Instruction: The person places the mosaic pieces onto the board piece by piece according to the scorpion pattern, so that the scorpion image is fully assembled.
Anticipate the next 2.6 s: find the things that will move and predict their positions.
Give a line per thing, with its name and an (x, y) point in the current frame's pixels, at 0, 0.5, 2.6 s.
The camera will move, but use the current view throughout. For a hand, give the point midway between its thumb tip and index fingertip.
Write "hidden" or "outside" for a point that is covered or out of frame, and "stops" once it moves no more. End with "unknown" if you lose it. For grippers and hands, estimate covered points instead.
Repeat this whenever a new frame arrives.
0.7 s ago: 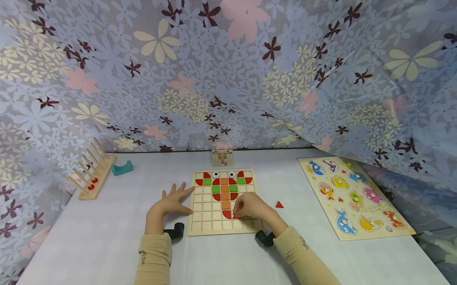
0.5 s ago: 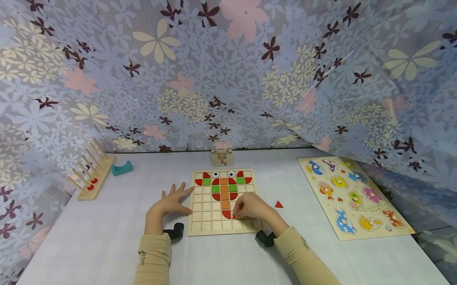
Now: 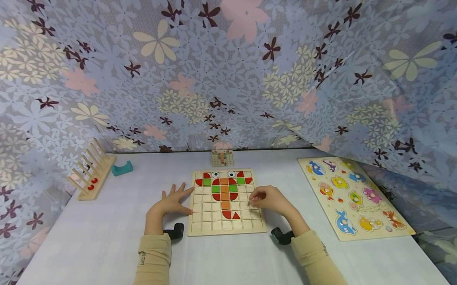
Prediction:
red triangular mosaic piece: (279, 205) (279, 205) (237, 222)
right hand: (256, 202) (278, 198) (243, 221)

